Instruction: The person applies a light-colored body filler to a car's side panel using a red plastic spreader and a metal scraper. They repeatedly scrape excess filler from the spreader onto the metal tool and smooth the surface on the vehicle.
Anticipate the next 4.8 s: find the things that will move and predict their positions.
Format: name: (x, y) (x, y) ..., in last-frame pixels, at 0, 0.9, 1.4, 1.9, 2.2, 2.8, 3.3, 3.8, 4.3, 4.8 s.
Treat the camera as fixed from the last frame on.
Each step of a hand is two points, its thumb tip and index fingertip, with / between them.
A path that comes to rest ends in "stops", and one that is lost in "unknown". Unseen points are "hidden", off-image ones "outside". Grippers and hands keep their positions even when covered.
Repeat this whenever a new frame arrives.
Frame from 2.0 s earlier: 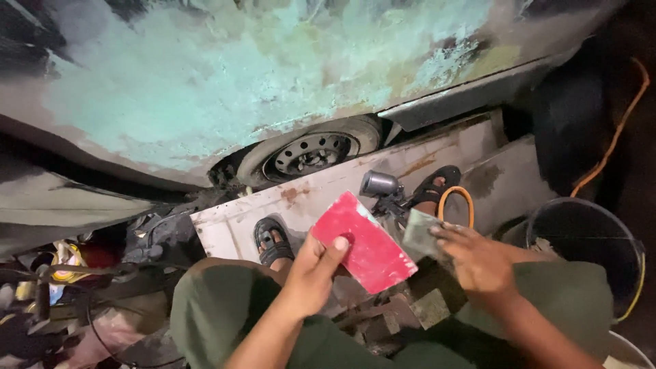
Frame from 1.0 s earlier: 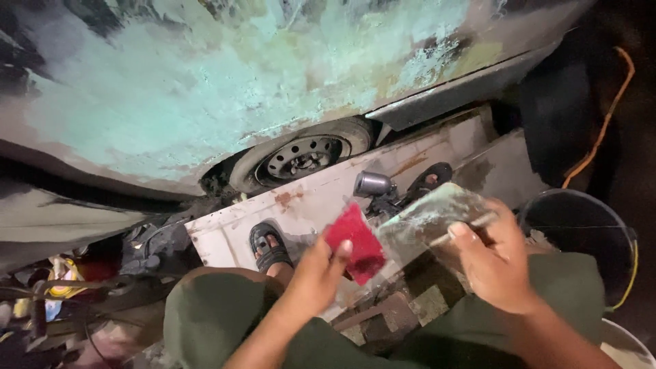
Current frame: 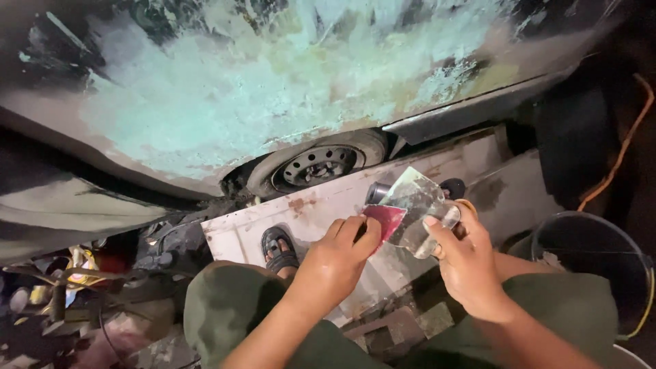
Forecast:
red plastic spreader: (382, 220) (365, 250) (365, 224) (368, 237) (370, 245) (358, 230) (377, 243) (366, 247) (344, 202) (339, 205)
metal scraper: (418, 211) (405, 242) (428, 219) (421, 209) (412, 229) (451, 223) (415, 223) (444, 208) (444, 154) (453, 73)
left hand: (353, 243)/(373, 227) (341, 237)/(351, 224) (349, 242)/(355, 222) (345, 244)/(351, 237) (350, 236)/(357, 225) (345, 239)/(352, 241) (378, 261)/(369, 243) (355, 260)/(357, 242) (325, 200)/(327, 190) (324, 203)/(323, 193)
right hand: (432, 219)/(434, 222) (424, 264)/(426, 251) (446, 227)/(446, 216) (446, 222)/(445, 210) (450, 245)/(438, 232) (468, 234)/(474, 221) (430, 230)/(432, 209) (464, 216)/(470, 211) (454, 162)/(461, 167) (461, 77)/(466, 75)

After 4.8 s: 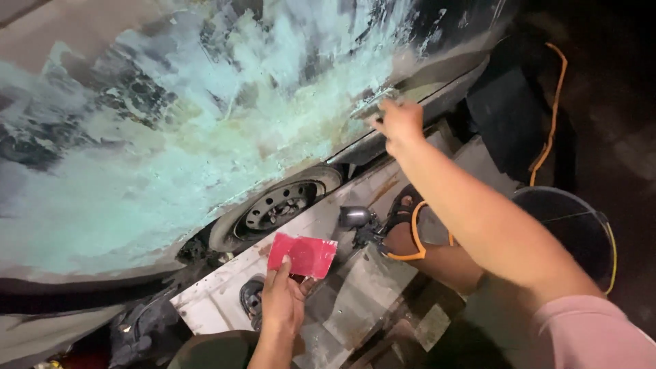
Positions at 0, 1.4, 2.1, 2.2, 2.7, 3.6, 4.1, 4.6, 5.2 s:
red plastic spreader: (302, 255) (371, 122) (380, 97) (379, 92) (351, 149) (342, 171) (335, 187) (309, 130) (272, 183)
metal scraper: (375, 104) (453, 187) (457, 185) (455, 186) (459, 185) (460, 187) (389, 135) (369, 79) (325, 162)
left hand: (286, 259)/(284, 246) (362, 125)/(361, 129) (363, 110)/(362, 112) (368, 99)/(367, 105) (367, 142)/(369, 144) (361, 40)/(376, 46) (324, 180)/(324, 182) (286, 141)/(289, 141) (260, 187)/(262, 189)
right hand: (383, 107)/(388, 102) (465, 189)/(466, 191) (471, 191)/(470, 191) (470, 192)/(470, 193) (473, 190)/(471, 187) (471, 196)/(471, 195) (398, 134)/(403, 139) (385, 70)/(386, 69) (331, 162)/(344, 158)

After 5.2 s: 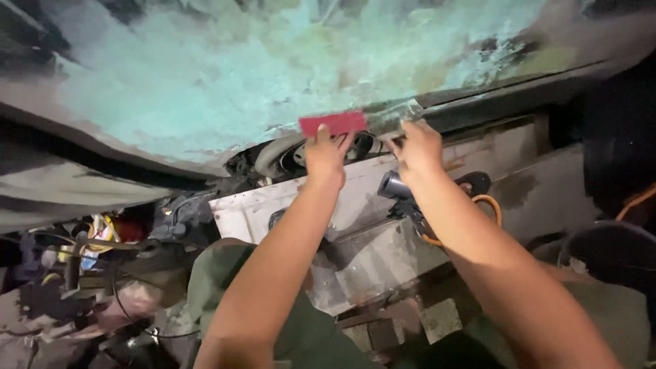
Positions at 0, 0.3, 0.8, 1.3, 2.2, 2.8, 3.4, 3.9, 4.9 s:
red plastic spreader: (333, 124) (327, 93) (268, 162) (255, 164) (274, 201) (318, 152) (301, 159) (330, 212) (378, 265)
metal scraper: (396, 119) (376, 100) (359, 126) (366, 117) (345, 131) (385, 124) (373, 170) (371, 76) (429, 241)
left hand: (321, 124)/(321, 127) (309, 96)/(310, 101) (257, 166)/(262, 173) (245, 170)/(252, 174) (264, 214)/(271, 211) (311, 155)/(310, 159) (289, 170)/(290, 166) (319, 220)/(321, 219) (370, 285)/(368, 287)
right hand: (403, 121)/(417, 121) (391, 90)/(392, 91) (369, 127)/(372, 127) (381, 131)/(386, 127) (353, 133)/(354, 132) (399, 141)/(402, 142) (383, 176)/(382, 178) (393, 93)/(391, 97) (439, 268)/(433, 243)

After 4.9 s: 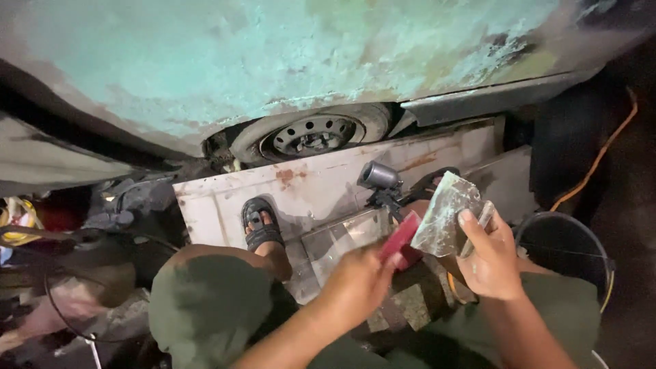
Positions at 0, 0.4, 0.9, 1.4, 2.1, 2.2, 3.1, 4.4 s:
red plastic spreader: (401, 239) (393, 240) (402, 269) (389, 279) (390, 267) (388, 261) (390, 266) (378, 254)
metal scraper: (451, 215) (493, 212) (477, 205) (450, 230) (442, 246) (429, 271) (457, 245) (455, 288)
left hand: (395, 258)/(387, 262) (356, 270)/(394, 234) (387, 283)/(411, 266) (376, 270)/(390, 265) (381, 263)/(388, 259) (379, 265)/(388, 256) (380, 269)/(389, 247) (379, 248)/(381, 237)
right hand: (456, 242)/(462, 215) (514, 214)/(517, 201) (490, 189)/(504, 165) (457, 214)/(463, 190) (448, 237)/(453, 219) (440, 252)/(443, 234) (464, 231)/(472, 218) (464, 279)/(470, 261)

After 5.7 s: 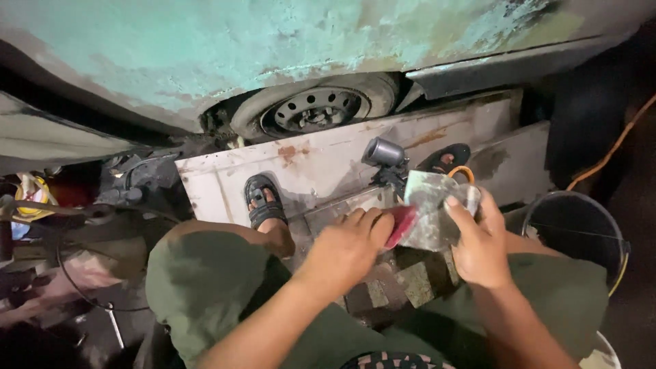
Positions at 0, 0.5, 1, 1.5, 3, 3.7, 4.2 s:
red plastic spreader: (399, 224) (384, 219) (368, 200) (369, 193) (289, 176) (304, 174) (297, 154)
metal scraper: (438, 211) (447, 203) (441, 209) (519, 174) (356, 199) stops
left hand: (378, 235)/(384, 220) (381, 228)/(380, 224) (374, 215)/(365, 205) (353, 212)/(356, 205) (285, 183)/(281, 174) (296, 166)/(290, 168) (294, 154)/(291, 150)
right hand: (452, 200)/(454, 191) (465, 209)/(470, 199) (452, 203)/(454, 203) (549, 177)/(564, 166) (365, 214)/(370, 211) (389, 183)/(407, 178) (394, 180)/(401, 180)

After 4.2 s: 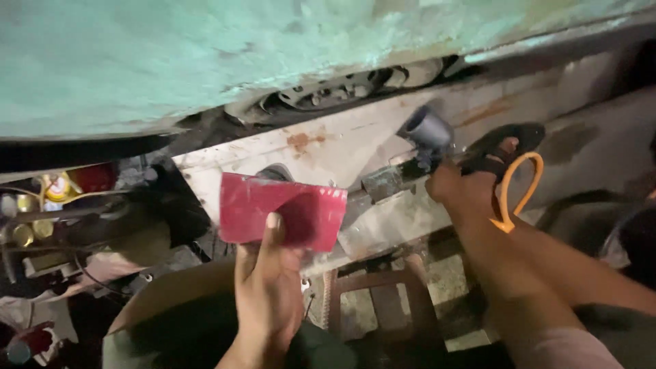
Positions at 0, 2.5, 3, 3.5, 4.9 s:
red plastic spreader: (283, 211) outside (195, 86) outside hidden
spray gun with metal cup and orange hose: (429, 144) outside outside outside outside
left hand: (275, 220)/(277, 199) (355, 37)/(349, 10) (199, 77)/(228, 76) outside unknown
right hand: (432, 173)/(442, 169) outside outside/(530, 359) outside outside

